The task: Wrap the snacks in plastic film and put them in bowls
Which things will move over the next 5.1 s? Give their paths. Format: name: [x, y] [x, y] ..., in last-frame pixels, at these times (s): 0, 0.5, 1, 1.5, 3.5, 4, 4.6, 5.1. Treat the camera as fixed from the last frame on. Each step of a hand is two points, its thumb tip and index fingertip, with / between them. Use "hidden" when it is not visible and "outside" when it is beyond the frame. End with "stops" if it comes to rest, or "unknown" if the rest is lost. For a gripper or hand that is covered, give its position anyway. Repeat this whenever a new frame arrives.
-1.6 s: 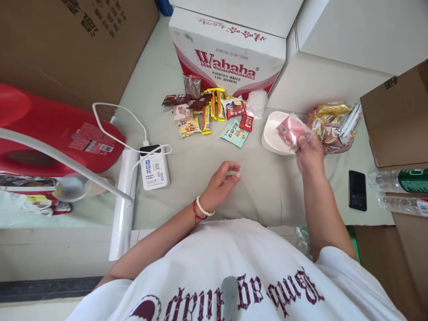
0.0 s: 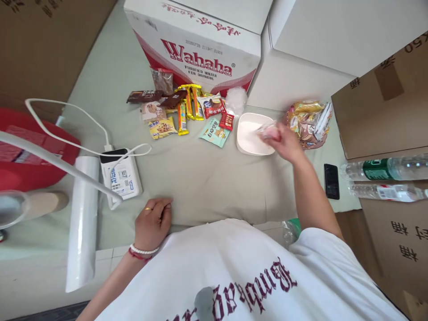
pink snack bundle wrapped in film: [269, 133] [307, 134] [311, 136] [330, 112] stops
reddish bowl full of snack packets: [308, 124] [308, 124] [308, 124] [308, 123] hidden [310, 109] stops
left hand: [169, 206]/[173, 202] [168, 208]/[173, 202] [168, 207]/[173, 202] [168, 207]/[173, 202] [168, 208]/[173, 202] [174, 200]/[181, 197] [188, 195]/[197, 193] [219, 180]/[217, 171]
right hand: [267, 140]/[271, 135] [309, 137]/[308, 129] [314, 142]/[312, 128] [316, 129]/[315, 125] unknown

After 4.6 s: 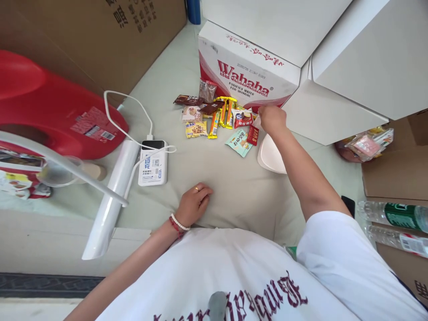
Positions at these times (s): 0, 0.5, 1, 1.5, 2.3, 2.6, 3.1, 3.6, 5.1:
clear plastic film sheet: hidden [243, 182] [215, 180] [226, 178] [227, 185] [222, 191] [246, 179] [249, 173] [249, 188]
left hand: [206, 195]/[214, 195] [240, 187]/[237, 178] [216, 178]/[218, 183] [220, 180]/[220, 182] [219, 183]/[214, 187] [204, 180]/[198, 186] [205, 194]/[199, 192] [243, 184]/[237, 185] [223, 168]/[220, 176]
right hand: [263, 116]/[262, 118] [246, 182]/[250, 181] unknown

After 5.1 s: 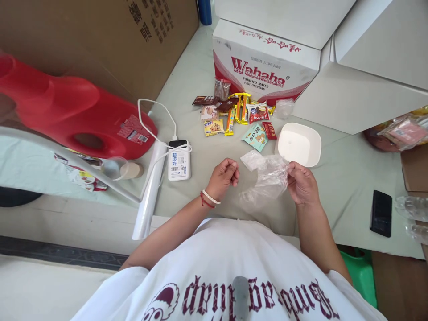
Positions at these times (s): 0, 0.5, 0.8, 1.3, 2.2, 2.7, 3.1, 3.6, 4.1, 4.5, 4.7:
clear plastic film sheet: [266, 181] [255, 195] [251, 180] [249, 176] [258, 191] [257, 196] [261, 180] [254, 187] [265, 187] [254, 172] [255, 181]
left hand: [240, 162]/[238, 170] [258, 174]/[253, 175] [244, 174]/[241, 174] [236, 172]/[234, 174] [244, 190]/[237, 192] [256, 185]/[250, 183] [235, 168]/[228, 168] [212, 194]/[222, 192] [228, 186]/[245, 182] [240, 185]/[239, 185] [251, 179]/[245, 177]
right hand: [284, 169]/[287, 174] [260, 178]/[258, 181] [265, 177]/[263, 178] [266, 173]/[266, 174] [267, 170]/[268, 173] [257, 180]/[260, 180] [292, 168]/[291, 170] [281, 198]/[275, 198] [281, 187]/[282, 188] [269, 178]/[265, 178] [264, 175]/[263, 176]

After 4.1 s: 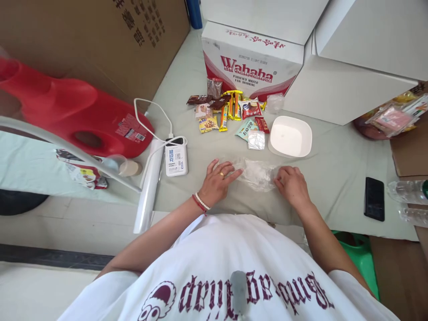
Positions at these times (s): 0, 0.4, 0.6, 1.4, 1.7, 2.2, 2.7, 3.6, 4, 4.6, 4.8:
clear plastic film sheet: [256, 174] [246, 162] [245, 167] [254, 176] [242, 175] [226, 159] [234, 165] stops
mint green snack packet: [245, 130] [245, 130] [245, 130] [245, 130] [245, 130] [245, 130] [244, 127] [236, 178] [234, 178] [234, 178] [238, 165]
small red snack packet: [262, 125] [262, 125] [262, 125] [262, 125] [262, 125] [262, 125] [262, 125] [262, 125] [255, 122] [228, 181] [232, 173]
left hand: [224, 178]/[240, 174] [235, 177]/[234, 177] [245, 172]/[240, 170] [225, 176]/[227, 168] [215, 187]/[229, 177] [219, 180]/[231, 165] [223, 181]/[228, 167] [223, 189]/[224, 171] [220, 192]/[218, 171] [213, 196]/[217, 174] [214, 196]/[218, 174]
right hand: [275, 177]/[276, 179] [263, 170]/[260, 170] [258, 166]/[257, 168] [293, 182]/[293, 178] [277, 163]/[268, 168] [256, 185]/[249, 176] [254, 133]/[247, 133] [238, 182]/[237, 169] [257, 128]/[259, 124] [237, 193]/[226, 178] [238, 181]/[229, 170]

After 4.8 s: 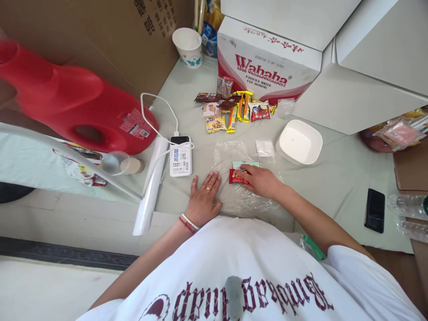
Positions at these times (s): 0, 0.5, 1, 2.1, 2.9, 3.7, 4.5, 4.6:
clear plastic film sheet: [246, 181] [246, 181] [261, 186] [245, 181] [253, 176] [256, 178] [249, 173] [249, 173]
mint green snack packet: [245, 169] [247, 172] [247, 172] [249, 176] [252, 181] stops
small red snack packet: [238, 177] [241, 180] [241, 180] [239, 188] [244, 158] [247, 174] [242, 177] [241, 172]
left hand: [218, 199]/[224, 177] [223, 212]/[228, 192] [240, 209]/[251, 198] [217, 181]/[218, 166] [233, 169]/[235, 160] [245, 180]/[250, 169] [234, 180]/[234, 181] [232, 174]/[231, 179]
right hand: [243, 186]/[235, 173] [263, 218]/[258, 206] [267, 213]/[261, 206] [250, 198]/[248, 187] [273, 176]/[277, 184] [259, 177]/[259, 170] [260, 180]/[262, 184] [260, 169]/[262, 173]

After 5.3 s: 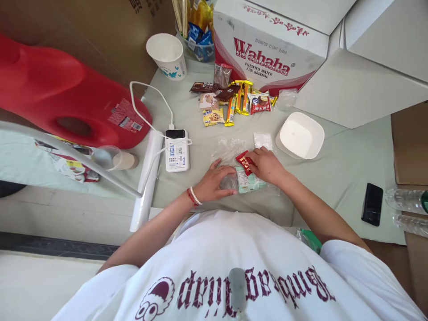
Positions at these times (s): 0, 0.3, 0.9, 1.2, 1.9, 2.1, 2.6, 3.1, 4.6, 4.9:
clear plastic film sheet: [241, 168] [236, 166] [241, 167] [241, 167] [244, 169] [245, 168] [245, 168] [250, 165] [256, 176] [253, 177]
small red snack packet: [245, 162] [242, 163] [251, 185] [251, 185] [251, 185] [251, 185] [251, 185] [251, 185] [249, 187] [246, 186]
left hand: [237, 188]/[237, 178] [228, 188]/[232, 190] [228, 175]/[227, 178] [231, 167]/[229, 171] [231, 198]/[229, 199] [232, 193]/[232, 195] [232, 193]/[232, 196] [231, 167]/[233, 165] [234, 187]/[239, 190] [227, 182]/[221, 176]
right hand: [251, 164]/[247, 159] [239, 169]/[245, 159] [254, 157]/[251, 156] [242, 151]/[240, 150] [271, 201]/[270, 203] [272, 204]/[271, 198] [279, 194]/[277, 197] [281, 173]/[281, 176] [254, 183]/[245, 182] [250, 190]/[245, 184]

